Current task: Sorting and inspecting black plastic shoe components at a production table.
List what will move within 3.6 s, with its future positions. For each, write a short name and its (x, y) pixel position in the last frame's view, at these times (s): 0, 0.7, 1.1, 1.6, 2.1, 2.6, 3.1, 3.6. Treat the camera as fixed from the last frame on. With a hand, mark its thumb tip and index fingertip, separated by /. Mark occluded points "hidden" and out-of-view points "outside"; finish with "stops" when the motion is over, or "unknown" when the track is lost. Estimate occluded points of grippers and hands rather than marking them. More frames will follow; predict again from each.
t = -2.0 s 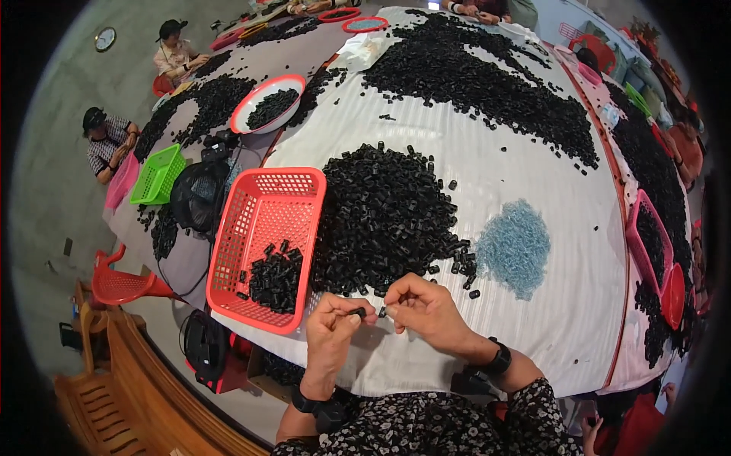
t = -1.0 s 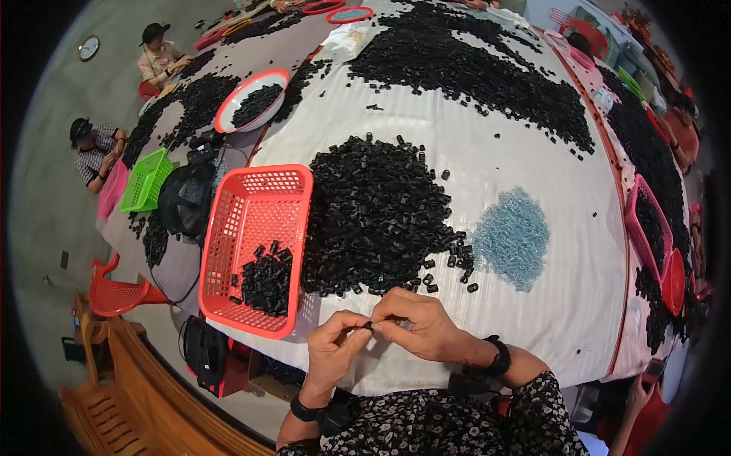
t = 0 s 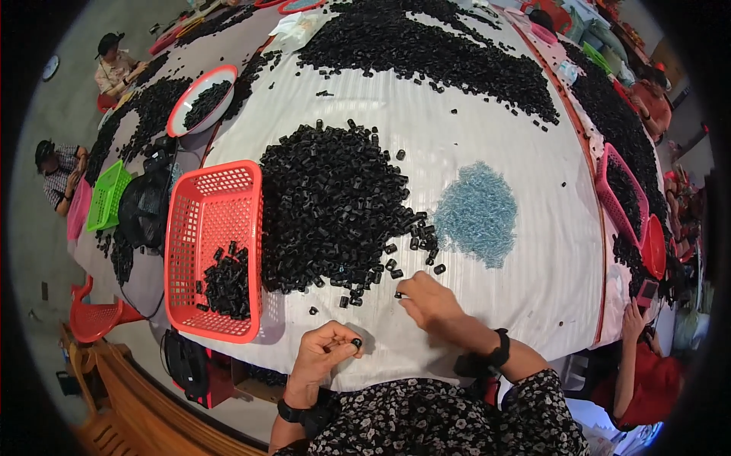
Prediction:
black plastic cylindrical housing: (356, 342) (379, 334) (414, 315) (360, 299) (369, 332) (373, 332) (328, 357) (324, 341)
small black plastic plunger: (313, 310) (313, 310) (313, 310) (313, 310) (313, 310) (313, 310) (313, 310) (342, 311)
left hand: (354, 346)/(354, 343) (375, 335)/(377, 331) (413, 317)/(416, 315) (355, 298)/(360, 296) (369, 333)/(372, 331) (369, 335)/(374, 332) (325, 358)/(330, 354) (321, 344)/(323, 339)
right hand: (405, 304)/(403, 294) (430, 263)/(432, 243) (430, 226)/(428, 209) (434, 235)/(432, 228) (407, 259)/(408, 254) (415, 253)/(420, 249) (336, 307)/(328, 302) (345, 314)/(343, 307)

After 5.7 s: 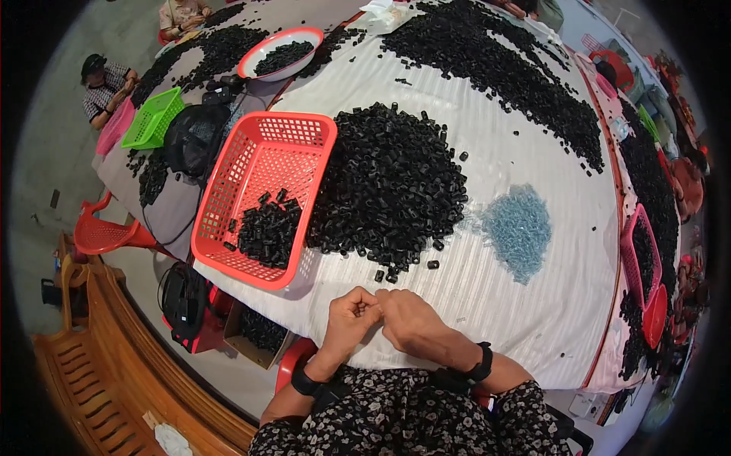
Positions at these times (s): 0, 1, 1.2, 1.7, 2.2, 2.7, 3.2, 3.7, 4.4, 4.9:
black plastic cylindrical housing: (379, 276) (379, 276) (379, 276) (379, 276) (379, 276) (374, 276) (367, 282) (367, 284) (364, 290) (376, 299)
left hand: (384, 305)/(380, 306) (381, 306)/(379, 308) (379, 308)/(377, 302) (319, 282)/(319, 272) (262, 239)/(250, 225) (372, 281)/(374, 275) (361, 279)/(367, 276) (362, 288)/(364, 280) (367, 291)/(367, 283) (375, 303)/(375, 293)
right hand: (389, 315)/(382, 295) (377, 317)/(377, 299) (376, 319)/(374, 300) (460, 255)/(463, 251) (446, 250)/(447, 247) (446, 249)/(448, 236) (449, 245)/(454, 242) (426, 268)/(423, 264) (391, 287)/(391, 282) (387, 294)/(387, 290)

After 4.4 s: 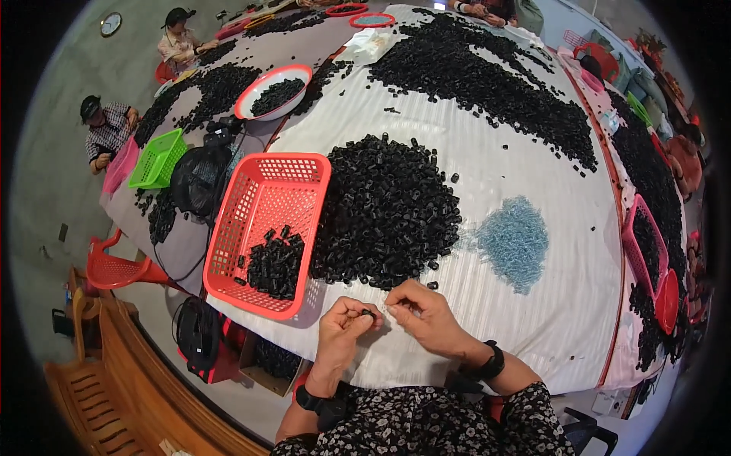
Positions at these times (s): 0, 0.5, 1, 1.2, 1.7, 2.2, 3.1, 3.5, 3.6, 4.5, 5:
black plastic cylindrical housing: (367, 315) (379, 322) (380, 329) (383, 336) (388, 342) (387, 328) stops
left hand: (370, 316)/(370, 308) (379, 326)/(378, 317) (379, 334)/(379, 324) (381, 339)/(382, 330) (388, 344)/(388, 340) (384, 329)/(389, 329) (382, 324)/(388, 322) stops
right hand: (392, 310)/(392, 305) (389, 317)/(388, 313) (393, 330)/(387, 324) (392, 336)/(389, 329) (414, 326)/(417, 322) (439, 280)/(442, 269) (424, 296)/(424, 290) (429, 281)/(429, 274) (420, 284)/(422, 277) (407, 278)/(411, 274) (444, 264)/(455, 252)

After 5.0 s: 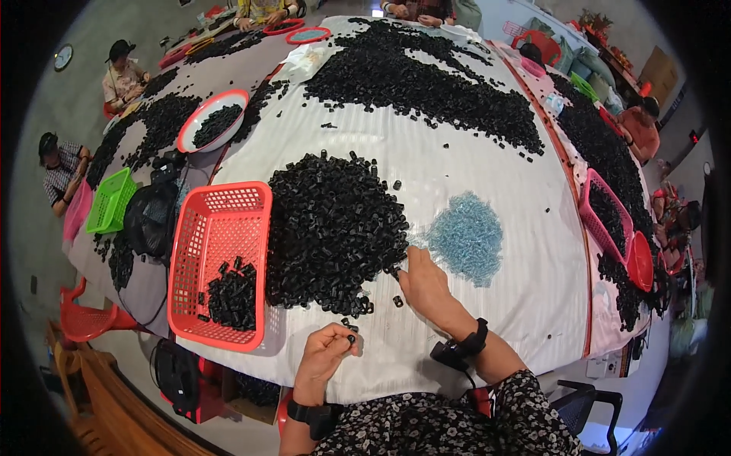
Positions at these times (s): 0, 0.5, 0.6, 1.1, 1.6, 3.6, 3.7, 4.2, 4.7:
black plastic cylindrical housing: (351, 339) (351, 338) (352, 337) (352, 338) (352, 337) (356, 337) (356, 337) (334, 347) (329, 350)
left hand: (347, 338)/(353, 336) (346, 338)/(353, 335) (348, 337)/(354, 335) (348, 338)/(355, 335) (346, 338)/(353, 335) (351, 336)/(357, 336) (351, 336)/(357, 336) (330, 348)/(336, 345) (323, 350)/(331, 349)
right hand: (401, 272)/(409, 258) (396, 227)/(405, 216) (400, 225)/(407, 217) (409, 279)/(416, 262) (394, 294)/(395, 279) (389, 307)/(388, 302) (387, 308)/(386, 303) (375, 314)/(373, 309) (356, 324)/(352, 321)

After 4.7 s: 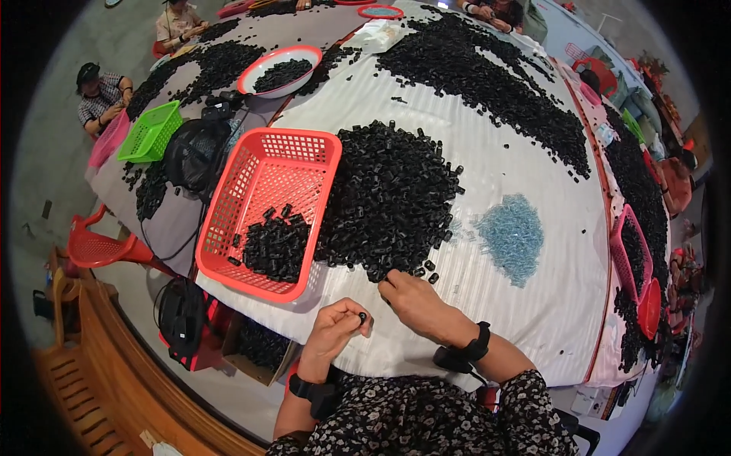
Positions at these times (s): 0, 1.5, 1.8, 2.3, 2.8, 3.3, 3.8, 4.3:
black plastic cylindrical housing: (362, 317) (385, 312) (384, 312) hidden hidden hidden hidden hidden
left hand: (357, 315)/(363, 316) (384, 315)/(384, 312) (382, 314)/(382, 310) (384, 314)/(381, 316) (387, 313)/(381, 317) (382, 310)/(379, 317) (386, 309)/(383, 314) (380, 305)/(380, 309)
right hand: (392, 296)/(390, 292) (395, 310)/(390, 305) (394, 311)/(389, 307) (394, 322)/(393, 314) (389, 325)/(391, 310) (385, 321)/(387, 310) (387, 321)/(390, 305) (383, 315)/(386, 301)

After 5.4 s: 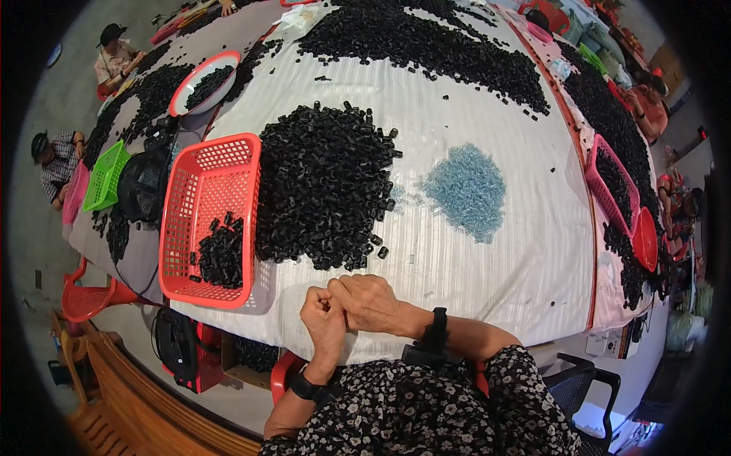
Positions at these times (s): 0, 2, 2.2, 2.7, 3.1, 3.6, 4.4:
black plastic cylindrical housing: hidden (345, 293) hidden hidden hidden (234, 283) hidden
left hand: (337, 291)/(334, 299) (346, 298)/(345, 300) (340, 296)/(338, 300) (340, 297)/(337, 306) (340, 297)/(339, 303) (246, 290)/(231, 279) (343, 288)/(341, 281)
right hand: (341, 300)/(343, 294) (352, 290)/(349, 287) (347, 302)/(345, 291) (346, 307)/(341, 290) (345, 308)/(342, 296) (405, 265)/(411, 256) (373, 267)/(373, 264)

